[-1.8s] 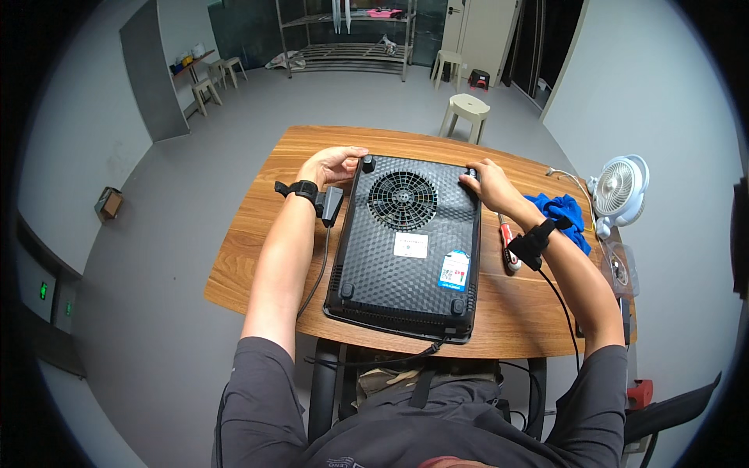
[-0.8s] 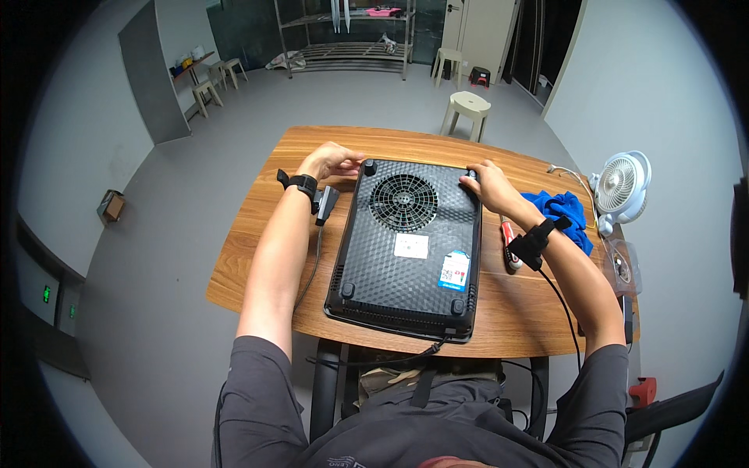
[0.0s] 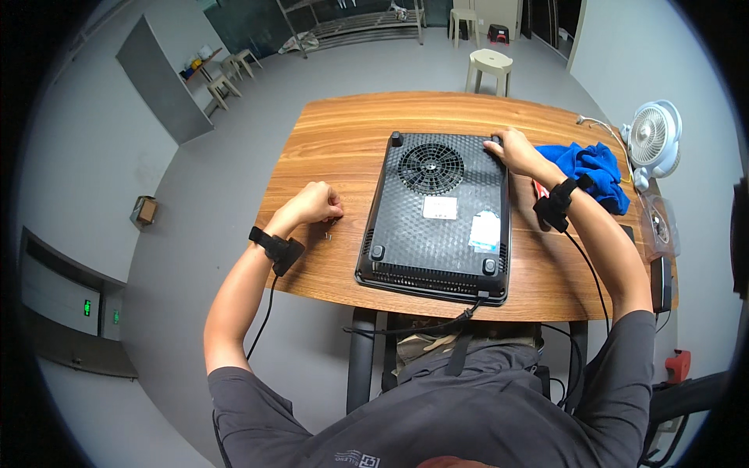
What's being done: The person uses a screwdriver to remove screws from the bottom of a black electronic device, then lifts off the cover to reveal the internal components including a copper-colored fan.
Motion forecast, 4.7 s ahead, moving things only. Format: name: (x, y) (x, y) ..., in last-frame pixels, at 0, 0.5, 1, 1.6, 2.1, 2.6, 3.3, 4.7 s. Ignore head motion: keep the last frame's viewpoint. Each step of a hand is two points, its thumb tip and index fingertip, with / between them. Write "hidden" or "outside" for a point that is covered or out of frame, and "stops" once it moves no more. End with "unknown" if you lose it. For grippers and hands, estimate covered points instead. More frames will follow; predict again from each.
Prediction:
black induction cooker body with copper coil: (438, 212) (438, 211) (451, 211) (444, 213) (421, 207) (359, 181) (309, 169) (441, 211)
left hand: (339, 214)/(335, 213) (350, 193)/(341, 187) (469, 222)/(438, 174) (518, 209)/(503, 129) (479, 161)/(452, 103) (372, 130)/(358, 79) (259, 134)/(273, 90) (368, 206)/(374, 181)
right hand: (483, 143)/(492, 141) (481, 141)/(491, 136) (470, 115)/(493, 112) (460, 93)/(489, 90) (460, 65)/(461, 61) (428, 178)/(431, 177) (437, 245)/(444, 228) (505, 228)/(516, 234)

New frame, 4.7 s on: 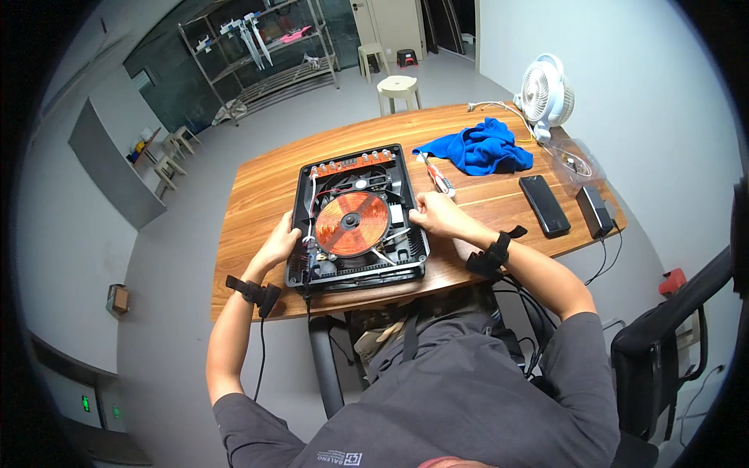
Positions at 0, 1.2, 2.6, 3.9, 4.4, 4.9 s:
red and white screwdriver: (437, 177) (437, 177) (438, 166) (375, 153) stops
right hand: (411, 214)/(425, 216) (404, 227)/(412, 234) (440, 174)/(453, 171) (358, 144)/(379, 136) stops

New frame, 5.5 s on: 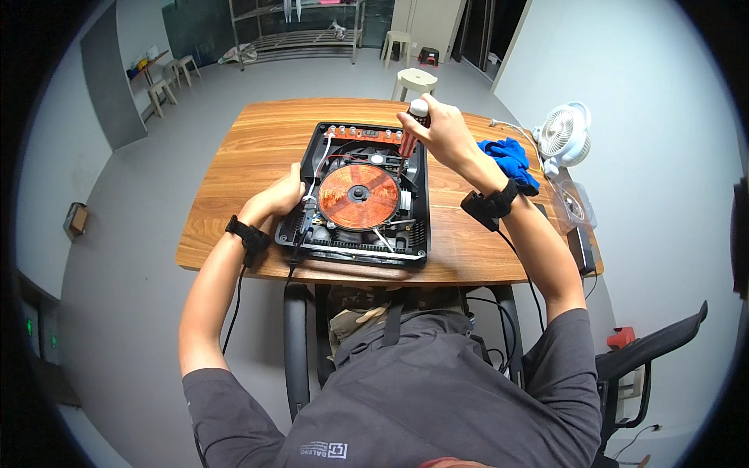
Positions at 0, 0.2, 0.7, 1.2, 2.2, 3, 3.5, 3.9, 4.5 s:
black induction cooker body with copper coil: (359, 192) (359, 192) (359, 194) (360, 193) (367, 200) (369, 200) (370, 200) (370, 200) (378, 195)
left hand: (302, 182)/(298, 173) (303, 181)/(298, 172) (301, 184)/(301, 169) (301, 185)/(303, 167) (302, 195)/(295, 174) (302, 196)/(294, 181) (303, 196)/(294, 183) (302, 196)/(294, 180) (362, 124)/(367, 110)

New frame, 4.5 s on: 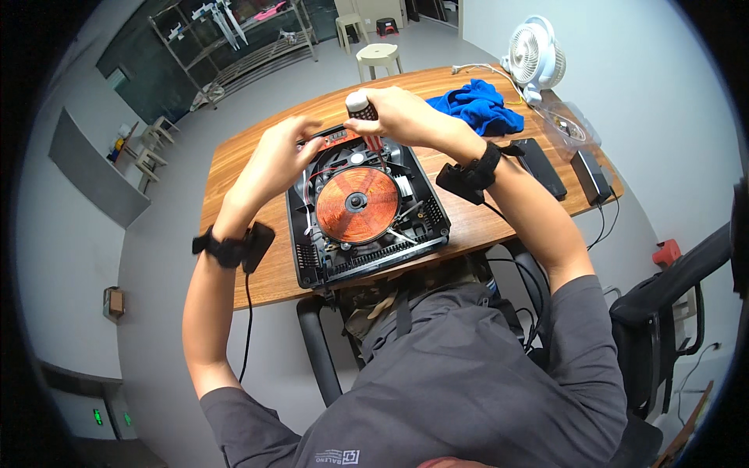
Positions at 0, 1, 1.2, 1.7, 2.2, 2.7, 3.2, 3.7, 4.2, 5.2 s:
left hand: (317, 142)/(318, 126) (355, 110)/(340, 103) (367, 103)/(345, 100) (378, 98)/(348, 97) (372, 102)/(364, 89) (368, 103)/(353, 92) (367, 96)/(346, 91) (370, 100)/(355, 92) (369, 102)/(358, 89) (372, 106)/(356, 89)
right hand: (348, 129)/(358, 114) (343, 129)/(353, 110) (349, 127)/(359, 107) (352, 121)/(362, 101) (360, 123)/(367, 104) (356, 123)/(360, 105) (354, 131)/(361, 114) (352, 132)/(355, 107) (356, 129)/(358, 107) (362, 134)/(364, 114)

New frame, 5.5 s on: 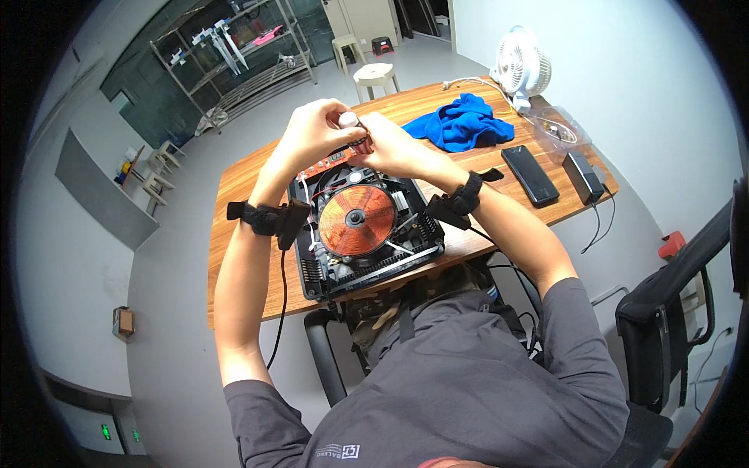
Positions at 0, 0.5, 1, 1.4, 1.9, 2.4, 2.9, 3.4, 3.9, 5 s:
left hand: (361, 133)/(348, 115) (364, 131)/(355, 111) (366, 129)/(360, 108) (368, 124)/(348, 113) (367, 117)/(329, 121) (367, 122)/(352, 107) (369, 124)/(354, 111) (368, 126)/(351, 110) (364, 129)/(352, 113) (370, 126)/(352, 115)

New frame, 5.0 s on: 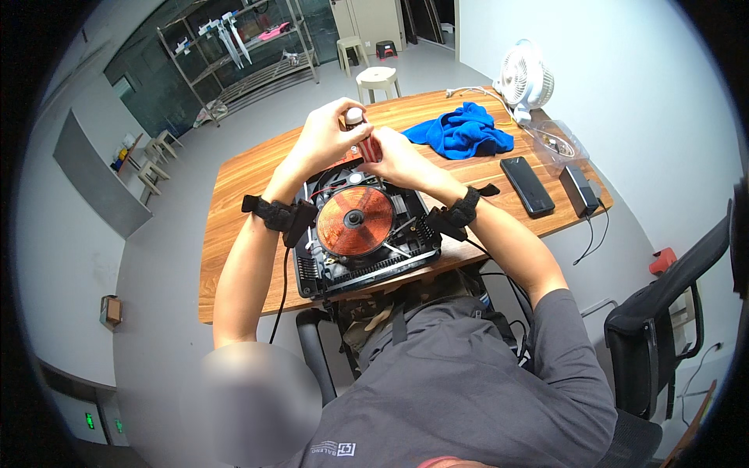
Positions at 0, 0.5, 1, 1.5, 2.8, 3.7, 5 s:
red and white screwdriver: (366, 142) (372, 130) (382, 136) (386, 145) (392, 142) (369, 147) (399, 146)
left hand: (374, 129)/(357, 116) (352, 110)/(347, 117) (373, 188)/(375, 186) (376, 187)/(374, 184) (364, 175)/(360, 174) (349, 196)/(357, 194) (346, 190)/(352, 190)
right hand: (365, 164)/(366, 148) (366, 149)/(373, 137) (376, 155)/(382, 140) (380, 164)/(387, 146) (383, 162)/(387, 144) (362, 163)/(369, 147) (390, 162)/(393, 149)

